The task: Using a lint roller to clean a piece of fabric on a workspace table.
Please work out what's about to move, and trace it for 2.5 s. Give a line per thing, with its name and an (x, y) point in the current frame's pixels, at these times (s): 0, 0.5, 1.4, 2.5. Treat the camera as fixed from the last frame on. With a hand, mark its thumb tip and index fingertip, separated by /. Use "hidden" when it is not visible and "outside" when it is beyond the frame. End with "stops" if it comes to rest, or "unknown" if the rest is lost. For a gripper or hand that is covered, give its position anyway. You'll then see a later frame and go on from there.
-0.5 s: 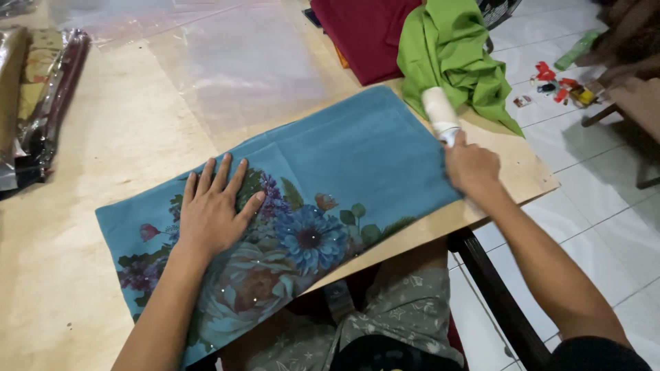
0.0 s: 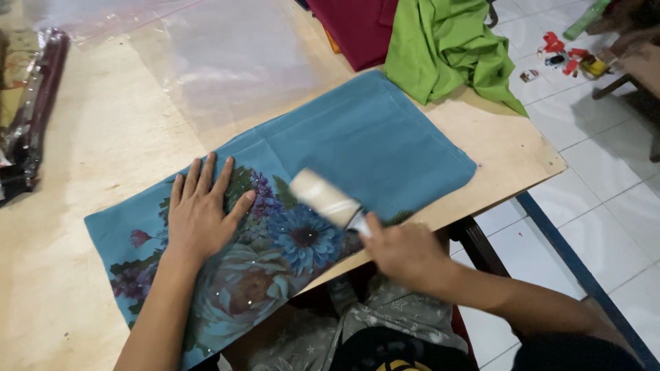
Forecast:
white lint roller: (332, 203) (472, 134) (475, 177) (246, 173)
left hand: (256, 194)/(233, 160) (253, 194)/(231, 156) (274, 196)/(254, 193) (262, 202)/(250, 218)
right hand: (373, 243)/(375, 214) (474, 172)/(495, 175) (488, 215)/(472, 222) (379, 194)/(371, 158)

